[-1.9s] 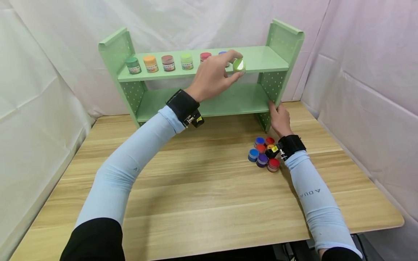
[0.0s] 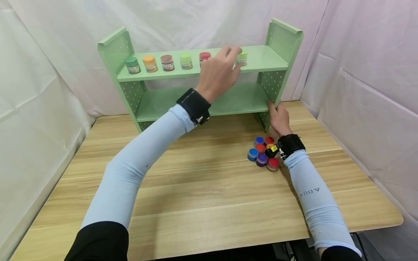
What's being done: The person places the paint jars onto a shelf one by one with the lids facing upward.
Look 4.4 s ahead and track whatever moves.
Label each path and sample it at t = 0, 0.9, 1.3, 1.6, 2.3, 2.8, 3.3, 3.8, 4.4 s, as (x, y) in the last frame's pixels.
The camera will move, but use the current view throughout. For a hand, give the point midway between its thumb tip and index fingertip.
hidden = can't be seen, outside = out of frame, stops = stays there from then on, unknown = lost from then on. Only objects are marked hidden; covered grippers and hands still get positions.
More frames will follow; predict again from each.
left hand: (240, 58) (166, 95) (127, 91) (120, 87) (131, 101) stops
right hand: (271, 98) (272, 98) (272, 98) (272, 98) (272, 96) (267, 134) stops

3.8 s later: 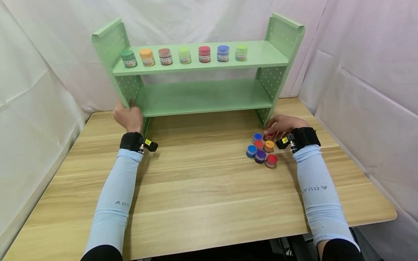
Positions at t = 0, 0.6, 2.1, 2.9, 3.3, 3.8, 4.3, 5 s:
small paint jar with dark red lid: (268, 136) (267, 134) (267, 110) (261, 99) (261, 99) (259, 95) stops
right hand: (266, 132) (267, 133) (269, 109) (262, 97) (262, 97) (259, 93) (259, 91) (268, 107)

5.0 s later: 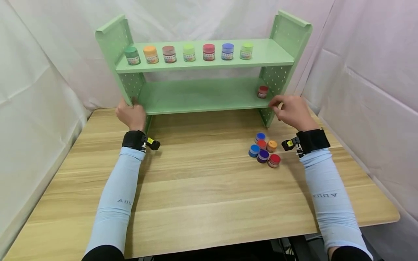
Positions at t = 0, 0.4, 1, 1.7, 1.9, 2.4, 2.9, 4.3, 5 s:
small paint jar with royal blue lid: (260, 138) (260, 138) (260, 137) (261, 133) (261, 133) (262, 133) (262, 133) (259, 126) (254, 100)
right hand: (272, 107) (265, 125) (261, 136) (262, 130) (262, 129) (262, 131) (262, 132) (260, 126) (254, 100)

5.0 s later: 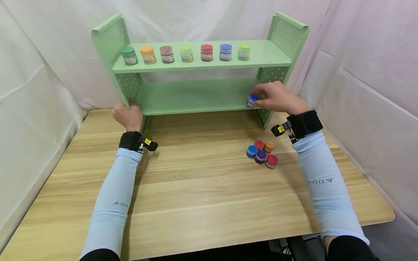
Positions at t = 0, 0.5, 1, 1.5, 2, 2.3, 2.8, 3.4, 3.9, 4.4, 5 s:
small paint jar with royal blue lid: (252, 101) (249, 98) (248, 93) stops
small paint jar with orange lid: (269, 147) (269, 147) (269, 147) (269, 147) (269, 147) (269, 147) (269, 147) (265, 143) (262, 137) (260, 134) (259, 133)
right hand: (252, 101) (248, 95) (248, 91) (249, 86) (254, 119) (263, 140) (270, 146) (265, 143) (263, 135) (261, 132) (258, 132)

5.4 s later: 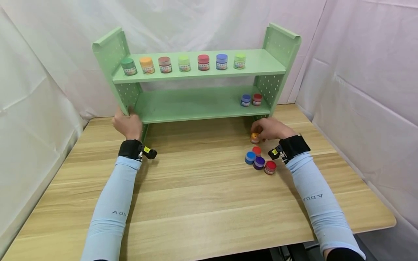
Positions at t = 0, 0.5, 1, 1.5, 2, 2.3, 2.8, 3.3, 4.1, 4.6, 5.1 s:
small paint jar with orange lid: (255, 138) (255, 137) (255, 138) (253, 134) (253, 130) (251, 125) (238, 109) (233, 103) stops
right hand: (255, 137) (254, 138) (254, 137) (253, 135) (252, 130) (251, 125) (237, 110) (231, 103) (231, 97) (236, 95) (248, 135)

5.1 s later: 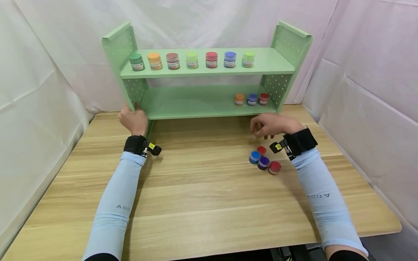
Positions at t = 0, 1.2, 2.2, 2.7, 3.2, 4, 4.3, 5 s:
small paint jar with bright red lid: (261, 152) (261, 151) (261, 147) (257, 141) (256, 139) stops
right hand: (254, 135) (261, 149) (261, 146) (257, 138) (256, 135) (253, 138) stops

